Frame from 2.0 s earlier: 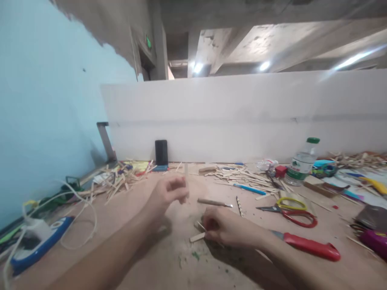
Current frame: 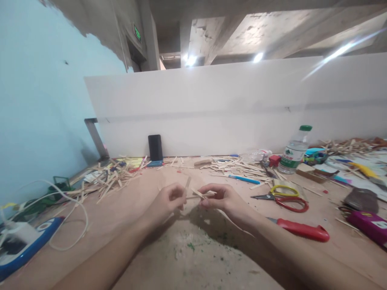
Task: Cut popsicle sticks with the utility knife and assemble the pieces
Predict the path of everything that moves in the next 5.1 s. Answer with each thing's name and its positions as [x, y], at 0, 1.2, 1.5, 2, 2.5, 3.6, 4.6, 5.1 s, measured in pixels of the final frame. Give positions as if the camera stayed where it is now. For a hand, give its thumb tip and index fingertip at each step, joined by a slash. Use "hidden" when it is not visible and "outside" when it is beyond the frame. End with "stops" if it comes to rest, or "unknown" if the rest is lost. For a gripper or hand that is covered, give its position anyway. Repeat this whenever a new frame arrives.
single popsicle stick piece: [186, 191] [185, 194] [184, 194] [185, 196] [184, 193] [184, 192] [189, 193] [168, 185]
left hand: [189, 199]/[184, 200] [190, 193]/[186, 193] [188, 194]/[184, 195] [186, 192]/[184, 196] [186, 193]/[185, 195] [184, 191]/[188, 189] [196, 197]/[195, 201] [182, 182]/[177, 186]
right hand: [198, 204]/[197, 195] [201, 196]/[206, 191] [198, 200]/[205, 194] [196, 197]/[204, 194] [194, 201]/[202, 197] [194, 197]/[204, 197] [193, 201]/[196, 197] [204, 183]/[203, 190]

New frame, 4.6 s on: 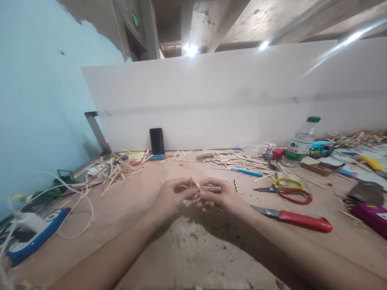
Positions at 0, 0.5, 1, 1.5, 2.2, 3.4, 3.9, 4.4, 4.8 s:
crossed popsicle stick assembly: [201, 188] [208, 184] [203, 178] [198, 174] [200, 175] [200, 173] [200, 176] [207, 178] [208, 183]
single popsicle stick piece: [192, 184] [171, 177] [203, 188] [200, 183] [203, 184] [202, 182] [201, 186] stops
left hand: [199, 189]/[198, 193] [185, 174]/[179, 178] [205, 192]/[204, 189] [204, 186]/[198, 195] [208, 190]/[200, 196] [207, 189]/[199, 196] [206, 189]/[198, 197] [203, 187]/[195, 195] [204, 189]/[192, 198]
right hand: [196, 192]/[198, 188] [207, 175]/[206, 182] [207, 171]/[197, 170] [207, 173]/[198, 169] [208, 176]/[199, 169] [209, 174]/[201, 169] [206, 179]/[197, 173] [211, 172]/[200, 171] [206, 186]/[206, 189]

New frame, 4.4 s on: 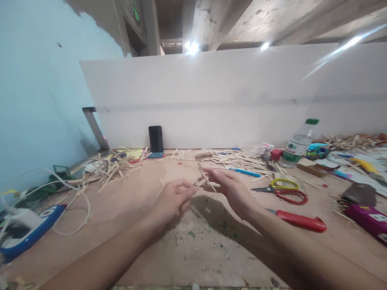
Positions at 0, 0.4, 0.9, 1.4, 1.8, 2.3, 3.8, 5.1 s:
crossed popsicle stick assembly: [206, 177] [207, 181] [208, 179] [207, 186] [197, 194] [196, 201] [209, 181] [206, 183]
single popsicle stick piece: [200, 183] [199, 185] [202, 186] [199, 188] [196, 197] [195, 201] [199, 185] [187, 184]
left hand: [202, 186]/[193, 193] [202, 188]/[190, 196] [198, 184]/[191, 193] [197, 186]/[191, 189] [207, 203]/[203, 201] [203, 205]/[204, 211] [192, 185]/[193, 181] [191, 182]/[185, 186]
right hand: [210, 171]/[199, 170] [205, 184]/[204, 188] [208, 177]/[200, 175] [200, 197]/[206, 200] [202, 194]/[198, 197] [202, 197]/[199, 204] [209, 182]/[205, 178] [201, 195]/[195, 178]

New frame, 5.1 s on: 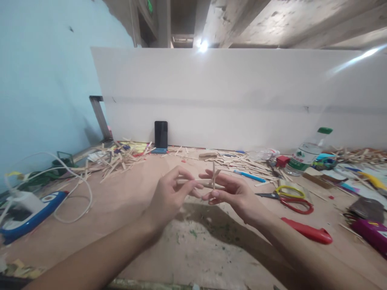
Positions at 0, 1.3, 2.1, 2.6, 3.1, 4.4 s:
crossed popsicle stick assembly: [213, 183] [210, 178] [204, 188] [212, 180] [205, 185] [207, 184]
single popsicle stick piece: [195, 182] [201, 184] [202, 185] [202, 183] [201, 184] [203, 187]
left hand: [199, 180]/[192, 184] [197, 179]/[191, 178] [197, 188]/[198, 200] [195, 177]/[193, 194] [200, 180]/[194, 202] [204, 188]/[198, 204]
right hand: [208, 194]/[202, 176] [209, 182]/[208, 187] [206, 195]/[203, 204] [211, 180]/[209, 189] [204, 189]/[200, 193] [210, 184]/[213, 198]

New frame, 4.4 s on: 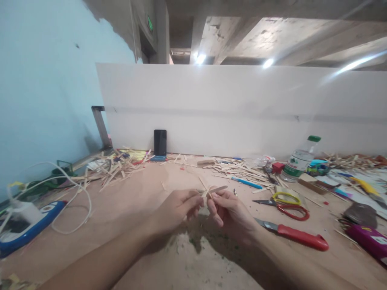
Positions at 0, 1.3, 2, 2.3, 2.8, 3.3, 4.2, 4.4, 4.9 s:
crossed popsicle stick assembly: [207, 192] [207, 199] [207, 193] [208, 199] [206, 200] [204, 194] [207, 197] stops
left hand: [203, 196]/[199, 212] [201, 196]/[193, 213] [200, 190]/[193, 209] [200, 194]/[194, 214] [201, 194]/[195, 212] [200, 185]/[195, 204] [200, 191]/[195, 210] stops
right hand: [209, 192]/[212, 206] [206, 215]/[195, 200] [207, 203]/[200, 192] [206, 215]/[202, 208] [206, 215]/[195, 203] [203, 202]/[200, 201] [209, 201]/[205, 207] [208, 202]/[205, 211] [220, 198]/[200, 200]

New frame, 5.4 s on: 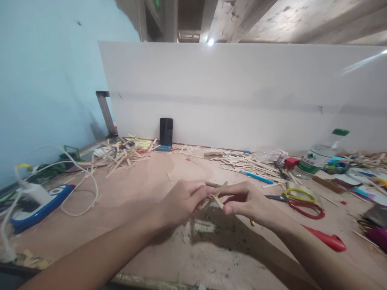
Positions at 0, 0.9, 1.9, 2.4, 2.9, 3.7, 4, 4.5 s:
crossed popsicle stick assembly: [215, 197] [213, 193] [206, 202] [215, 214] [209, 220] [219, 204] [220, 187] [215, 180]
single popsicle stick piece: [212, 193] [211, 191] [206, 202] [213, 212] [209, 220] [219, 204] [220, 187] [215, 180]
left hand: [211, 187]/[202, 207] [213, 179]/[203, 199] [217, 186]/[200, 202] [221, 197]/[197, 210] [222, 202]/[203, 214] [214, 195]/[209, 198] [207, 180]/[204, 172] [212, 185]/[216, 192]
right hand: [219, 211]/[205, 200] [213, 193]/[221, 211] [215, 199]/[207, 205] [218, 209]/[212, 212] [209, 220]/[210, 221] [225, 201]/[226, 207] [225, 187]/[222, 196] [221, 184]/[218, 198]

